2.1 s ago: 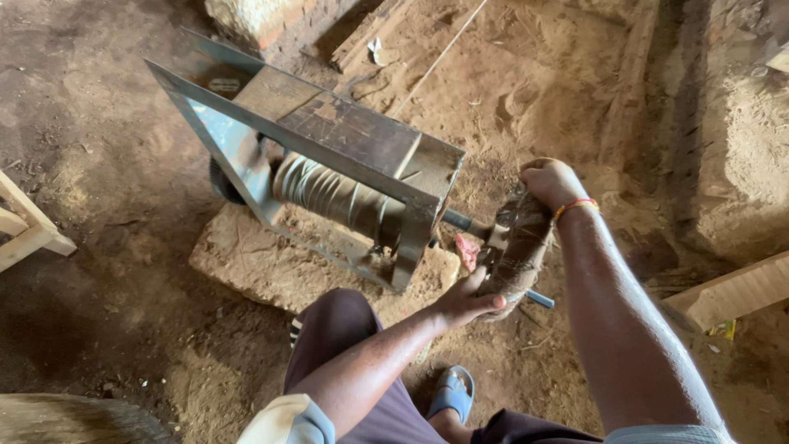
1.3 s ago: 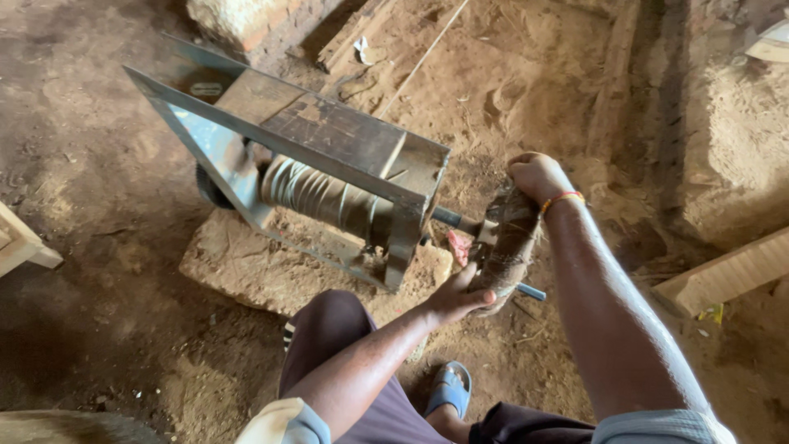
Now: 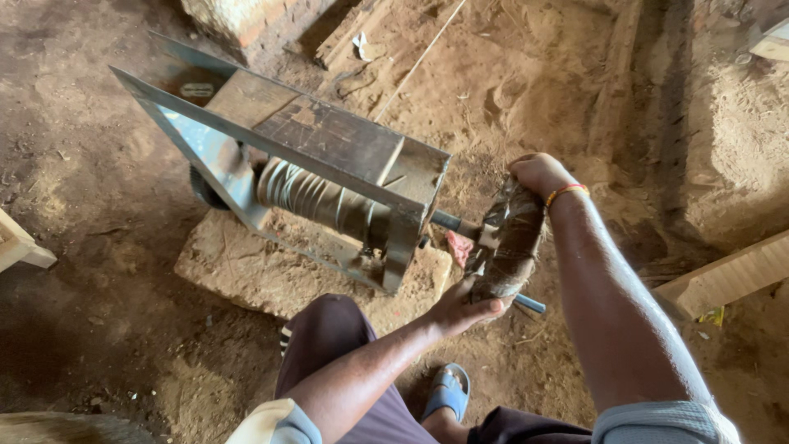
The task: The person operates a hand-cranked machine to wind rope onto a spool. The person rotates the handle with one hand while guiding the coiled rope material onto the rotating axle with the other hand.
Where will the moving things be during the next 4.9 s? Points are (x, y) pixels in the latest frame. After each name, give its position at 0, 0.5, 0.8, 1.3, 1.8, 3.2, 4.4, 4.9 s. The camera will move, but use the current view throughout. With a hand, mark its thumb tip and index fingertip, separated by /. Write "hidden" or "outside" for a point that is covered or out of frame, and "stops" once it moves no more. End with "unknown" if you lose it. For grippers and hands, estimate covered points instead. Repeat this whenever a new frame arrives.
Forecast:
left hand: (498, 307)/(497, 302) (497, 326)/(502, 293) (502, 324)/(502, 297) (505, 325)/(505, 294) (509, 322)/(505, 295) (500, 331)/(494, 306) (499, 312)/(498, 300) (503, 305)/(502, 297)
right hand: (514, 171)/(509, 172) (520, 174)/(511, 174) (524, 168)/(517, 168) (508, 197)/(527, 174) (505, 202)/(520, 174) (507, 184)/(507, 172) (510, 178)/(505, 172) (510, 176)/(504, 171)

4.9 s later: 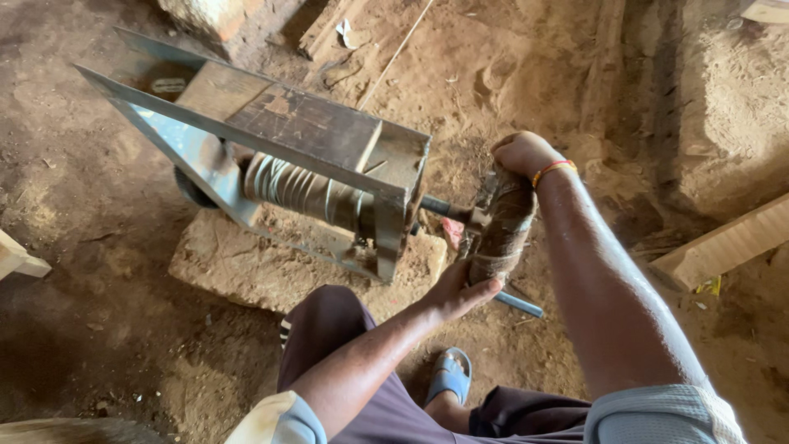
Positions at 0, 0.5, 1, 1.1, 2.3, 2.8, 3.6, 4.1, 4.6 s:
rope-wrapped crank wheel with blue handle: (504, 222) (505, 220) (503, 221) (500, 222) (495, 225) (495, 225) (482, 231) (485, 228) (495, 227)
left hand: (495, 285)/(494, 279) (502, 281)/(497, 282) (495, 295)/(496, 279) (495, 293)/(494, 282) (499, 273)/(490, 279) (496, 274)/(495, 275) (474, 315)/(473, 282) (484, 308)/(475, 283) (489, 315)/(481, 284)
right hand: (498, 158)/(492, 154) (501, 157)/(492, 154) (500, 154)/(494, 153) (503, 150)/(504, 150) (490, 166)/(500, 142) (489, 164)/(496, 145) (482, 161)/(485, 149) (485, 156)/(486, 141) (495, 161)/(494, 159)

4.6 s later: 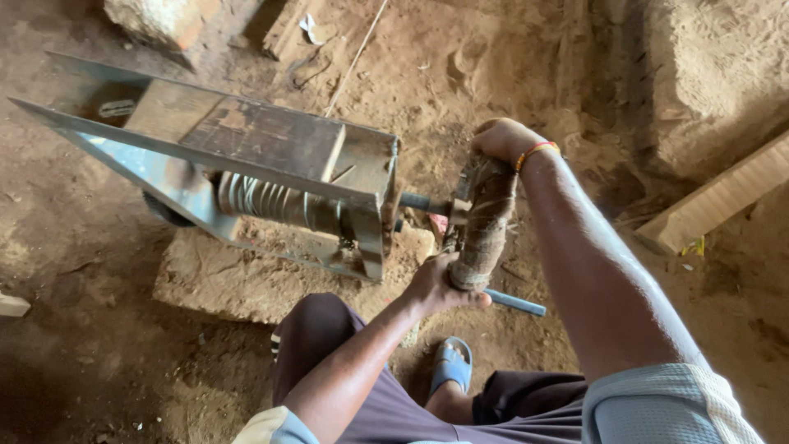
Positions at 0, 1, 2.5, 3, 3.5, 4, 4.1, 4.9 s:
left hand: (486, 305)/(475, 274) (463, 284)/(461, 229) (470, 271)/(453, 235) (469, 259)/(461, 232) (460, 262)/(458, 238) (466, 297)/(472, 264) (467, 297)/(472, 264) (479, 282)/(475, 273)
right hand: (476, 148)/(475, 147) (478, 144)/(476, 148) (466, 181)/(469, 155) (468, 162)/(466, 146) (467, 158)/(464, 144) (468, 156)/(464, 142) (468, 156)/(464, 142) (472, 146)/(471, 146)

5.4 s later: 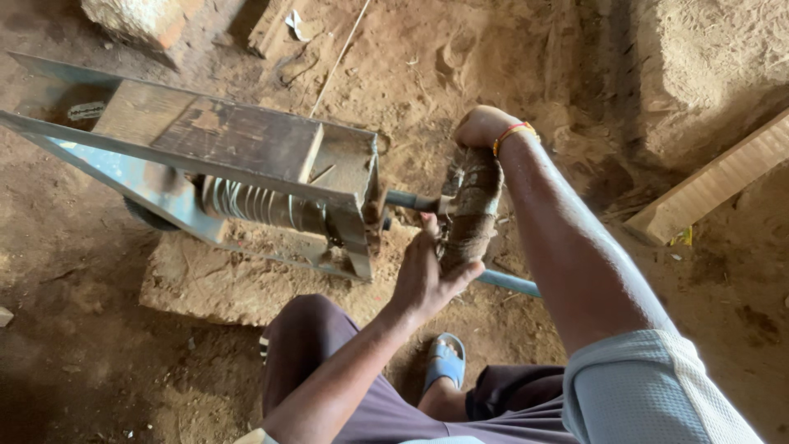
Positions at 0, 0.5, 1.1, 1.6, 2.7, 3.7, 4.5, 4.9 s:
left hand: (486, 266)/(448, 221) (495, 212)/(466, 143) (493, 191)/(466, 122) (489, 179)/(462, 120) (494, 157)/(488, 147) (454, 164)/(450, 161) (452, 297)/(444, 259) (453, 298)/(447, 265)
right hand: (459, 140)/(465, 139) (458, 126)/(461, 128) (524, 278)/(529, 259) (487, 261)/(499, 247) (513, 195)/(524, 214) (523, 177)/(532, 194) (521, 160)/(530, 178) (522, 148)/(529, 166)

